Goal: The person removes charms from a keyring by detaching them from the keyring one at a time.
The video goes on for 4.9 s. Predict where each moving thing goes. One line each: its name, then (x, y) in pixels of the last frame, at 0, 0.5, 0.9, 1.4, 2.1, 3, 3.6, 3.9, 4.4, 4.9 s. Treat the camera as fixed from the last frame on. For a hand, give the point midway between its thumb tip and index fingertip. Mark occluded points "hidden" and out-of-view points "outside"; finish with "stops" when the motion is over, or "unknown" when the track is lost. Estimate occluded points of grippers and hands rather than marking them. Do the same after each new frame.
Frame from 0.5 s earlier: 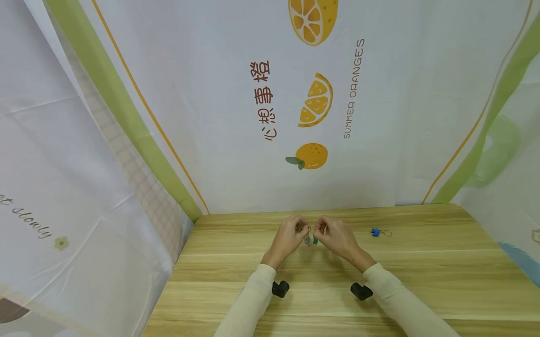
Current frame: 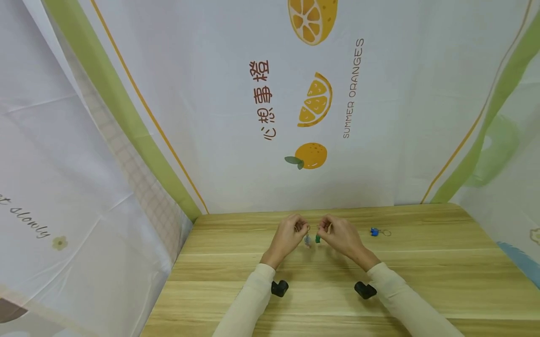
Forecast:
green charm with metal clasp: (318, 239) (325, 238) (331, 235) (341, 228) (350, 223) (363, 222) (368, 223) (370, 224) (375, 224) (376, 225)
left hand: (305, 227) (305, 226) (304, 226) (301, 225) (299, 223) (298, 224) (298, 224) stops
right hand: (316, 230) (324, 228) (331, 224) (340, 217) (352, 212) (364, 210) (372, 214) (377, 215) (383, 219) (391, 224)

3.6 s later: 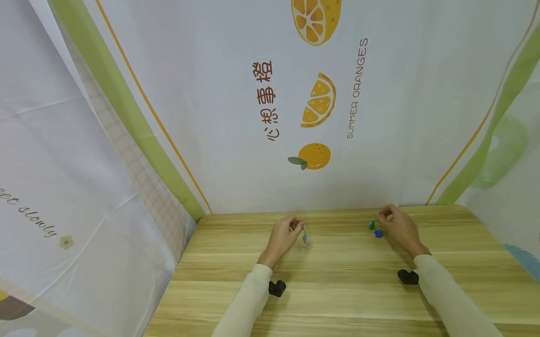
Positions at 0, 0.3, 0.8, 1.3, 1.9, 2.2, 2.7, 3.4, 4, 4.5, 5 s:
right hand: (376, 215) (381, 216) (388, 220) (395, 226) (396, 227) (379, 223) (325, 231) (303, 239) (305, 233) stops

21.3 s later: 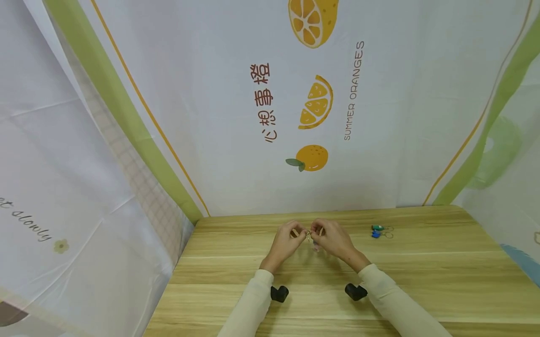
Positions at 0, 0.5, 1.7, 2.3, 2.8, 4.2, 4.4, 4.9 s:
right hand: (307, 235) (307, 233) (308, 233) (308, 232) (307, 233) (315, 235) stops

